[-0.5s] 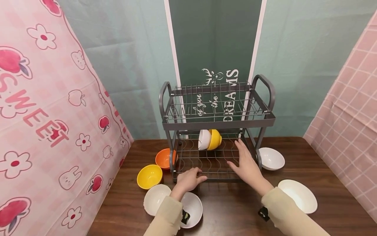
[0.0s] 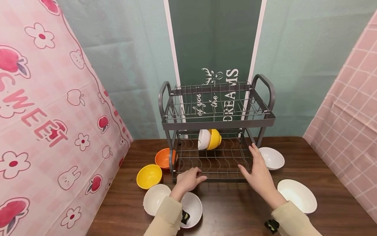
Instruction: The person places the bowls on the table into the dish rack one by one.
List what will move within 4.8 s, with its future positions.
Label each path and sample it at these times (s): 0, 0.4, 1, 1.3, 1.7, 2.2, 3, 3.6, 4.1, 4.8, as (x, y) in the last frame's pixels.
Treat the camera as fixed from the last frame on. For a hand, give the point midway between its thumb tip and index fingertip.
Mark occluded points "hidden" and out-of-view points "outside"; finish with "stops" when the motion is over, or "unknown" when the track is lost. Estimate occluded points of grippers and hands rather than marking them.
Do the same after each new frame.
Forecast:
white ribbed bowl: (297, 196) (297, 196) (297, 196) (297, 196) (297, 196) (299, 196) (298, 196) (297, 194) (297, 190) (288, 173)
right hand: (250, 157) (266, 160) (284, 174) (286, 183) (288, 187) (286, 191) (286, 200) (288, 201) (289, 196) (279, 183)

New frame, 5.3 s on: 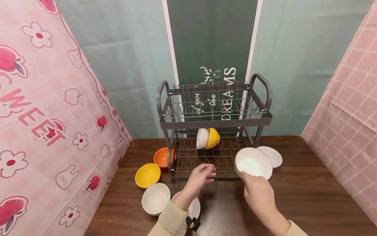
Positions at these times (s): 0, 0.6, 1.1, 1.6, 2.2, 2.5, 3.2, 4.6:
white ribbed bowl: (253, 164) (236, 170) (233, 172) (229, 173) (220, 169) (219, 168) (224, 171) (229, 158)
left hand: (217, 169) (223, 175) (223, 177) (219, 178) (213, 177) (213, 177) (218, 180) (211, 172)
right hand: (250, 178) (235, 187) (232, 190) (230, 191) (233, 181) (238, 177) (237, 178) (242, 164)

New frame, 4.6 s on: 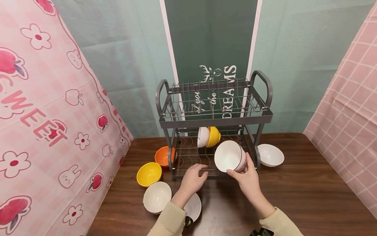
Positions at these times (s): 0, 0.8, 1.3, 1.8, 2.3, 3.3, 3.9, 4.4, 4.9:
white ribbed bowl: (230, 157) (232, 143) (229, 139) (226, 136) (224, 134) (220, 135) stops
left hand: (212, 171) (209, 179) stops
right hand: (243, 162) (242, 147) (238, 141) (233, 138) (227, 135) (224, 135) stops

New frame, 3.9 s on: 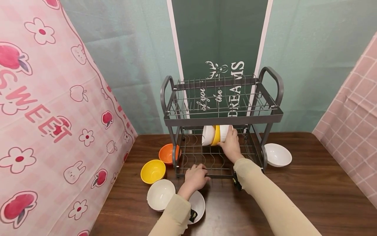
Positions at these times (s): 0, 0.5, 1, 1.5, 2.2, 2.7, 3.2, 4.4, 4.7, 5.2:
right hand: (230, 135) (230, 135) (232, 136) (235, 140) (237, 150) (239, 157) (245, 157) (283, 156) (286, 157) (282, 160)

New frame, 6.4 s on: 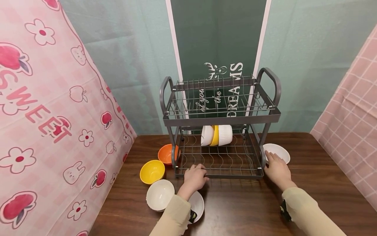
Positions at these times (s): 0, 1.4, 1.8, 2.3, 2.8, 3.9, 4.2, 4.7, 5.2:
smooth white bowl: (276, 154) (277, 155) (278, 156) (278, 156) (279, 157) (283, 159) (283, 160) (284, 161) (285, 162)
right hand: (272, 160) (276, 169) (278, 170) (279, 171) (280, 170) (281, 172) (282, 174) stops

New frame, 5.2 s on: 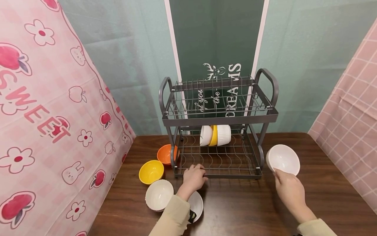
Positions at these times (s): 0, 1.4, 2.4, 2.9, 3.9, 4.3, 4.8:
smooth white bowl: (283, 161) (276, 158) (255, 157) (243, 157) (230, 162) (228, 162) (224, 159)
right hand: (281, 174) (274, 172) (254, 171) (243, 172) (232, 179) (231, 179) (239, 168)

